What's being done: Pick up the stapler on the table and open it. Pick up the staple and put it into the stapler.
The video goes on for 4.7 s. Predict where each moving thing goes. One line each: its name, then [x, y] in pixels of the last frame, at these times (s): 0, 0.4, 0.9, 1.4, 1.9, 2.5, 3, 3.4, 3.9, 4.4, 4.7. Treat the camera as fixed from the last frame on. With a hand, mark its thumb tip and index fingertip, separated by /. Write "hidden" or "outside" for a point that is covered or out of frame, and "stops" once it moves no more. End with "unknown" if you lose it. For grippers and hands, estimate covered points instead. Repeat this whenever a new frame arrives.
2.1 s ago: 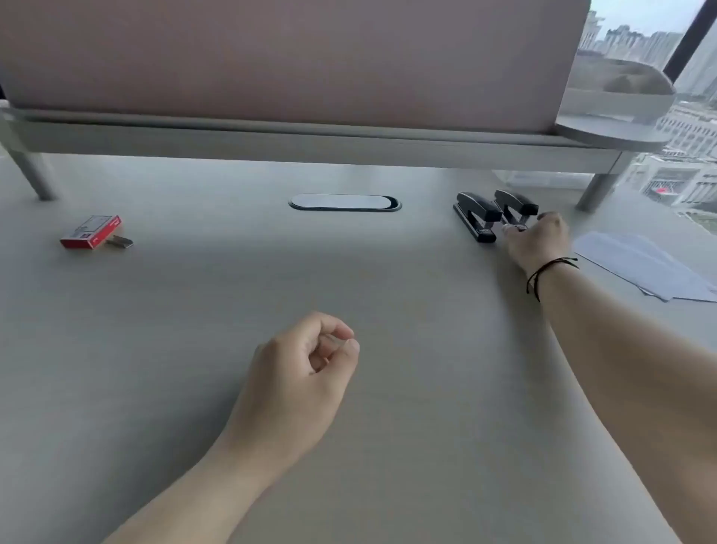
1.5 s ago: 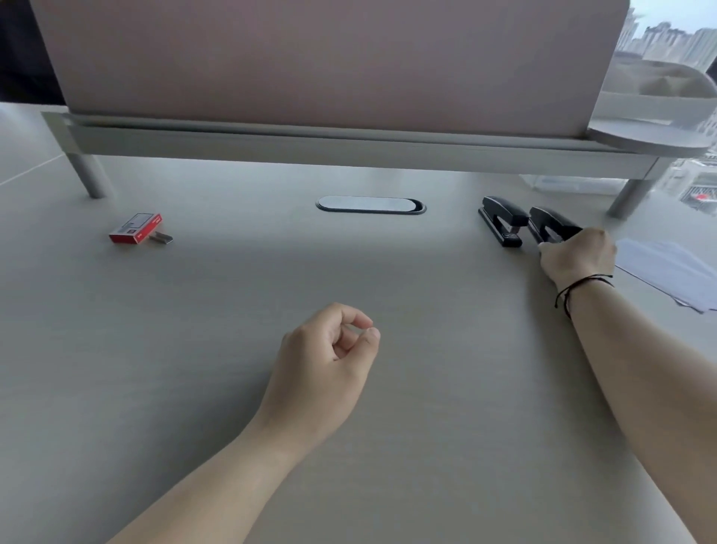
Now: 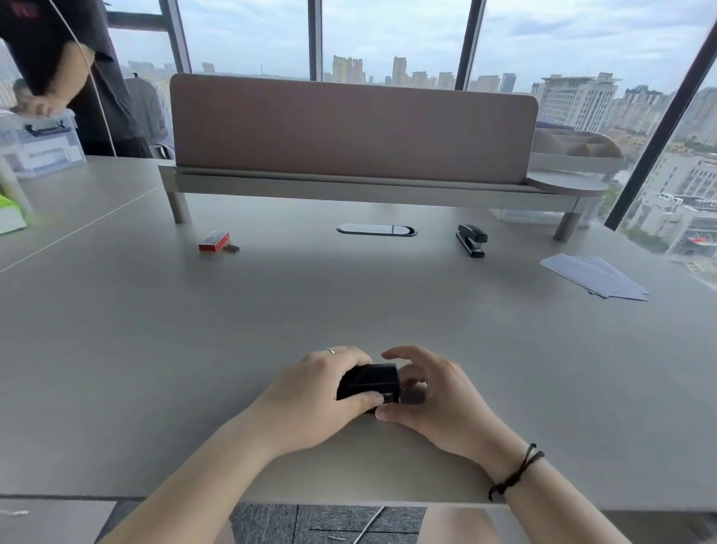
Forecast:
black stapler: [364, 387] [352, 381] [318, 390] [309, 392] [326, 404] stops
silver strip of staples: [232, 248] [232, 248] [232, 248] [232, 248] [232, 248] [232, 248] [230, 246] [231, 253] [283, 280] [343, 323] [350, 358]
left hand: [380, 393]/[376, 372] [362, 369]/[361, 353] [266, 368]/[263, 356] [247, 410]/[248, 383] [244, 390]/[255, 345] [212, 260]/[220, 262] [196, 255]/[204, 255] [201, 256]/[206, 254] [269, 287]/[270, 263] [325, 331]/[329, 323] [338, 368]/[338, 359]
right hand: [376, 414]/[380, 359] [378, 416]/[381, 371] [377, 417]/[381, 379] [378, 419]/[382, 381] [373, 413]/[370, 365] [264, 267]/[273, 262] [227, 247]/[239, 247] [236, 252]/[238, 255] [291, 279]/[292, 294] [349, 316]/[358, 343] [365, 357]/[368, 349]

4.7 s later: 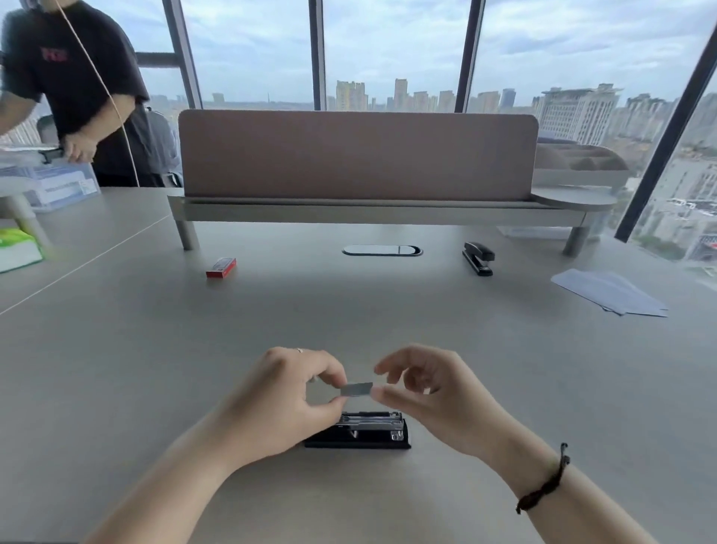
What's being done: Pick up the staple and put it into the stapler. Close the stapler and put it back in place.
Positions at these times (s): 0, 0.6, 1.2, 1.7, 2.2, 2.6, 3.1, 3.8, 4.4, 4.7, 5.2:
black stapler: [345, 432] [345, 432] [344, 440] [349, 437] [348, 433] [325, 430] [314, 427] [348, 417] [360, 422] [361, 426] [363, 429]
silver strip of staples: [356, 389] [353, 413] [355, 418] hidden hidden hidden hidden hidden hidden hidden hidden
left hand: [344, 400]/[344, 391] [345, 416]/[345, 412] [345, 420]/[343, 415] [341, 429]/[342, 422] [364, 427]/[370, 419] [283, 442]/[292, 413] [236, 441]/[247, 407] [350, 396]/[355, 374] [368, 429]/[372, 397] [364, 433]/[372, 402] [364, 434]/[374, 400]
right hand: [371, 389]/[375, 380] [361, 419]/[361, 408] [361, 427]/[361, 413] [379, 437]/[382, 420] [378, 435]/[383, 418] [377, 436]/[380, 423] [375, 440]/[380, 428] [376, 440]/[381, 426] [378, 440]/[393, 419] [382, 420]/[378, 411] [382, 422]/[379, 412]

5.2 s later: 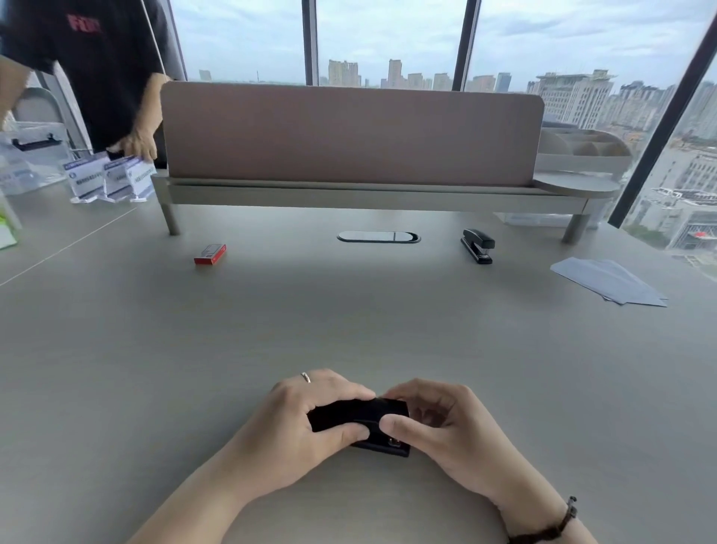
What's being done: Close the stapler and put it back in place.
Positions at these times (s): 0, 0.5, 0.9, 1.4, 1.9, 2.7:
black stapler: [361, 423] [359, 430] [354, 432] [376, 419] [430, 355] [465, 260]
left hand: [364, 431]/[375, 396] [334, 435]/[331, 429] [344, 498]/[352, 447] [369, 476]/[391, 446] [429, 389]/[435, 372] [466, 276]/[459, 280]
right hand: [383, 419]/[381, 408] [387, 423]/[388, 441] [371, 498]/[367, 486] [384, 483]/[382, 454] [434, 392]/[439, 392] [471, 278]/[472, 277]

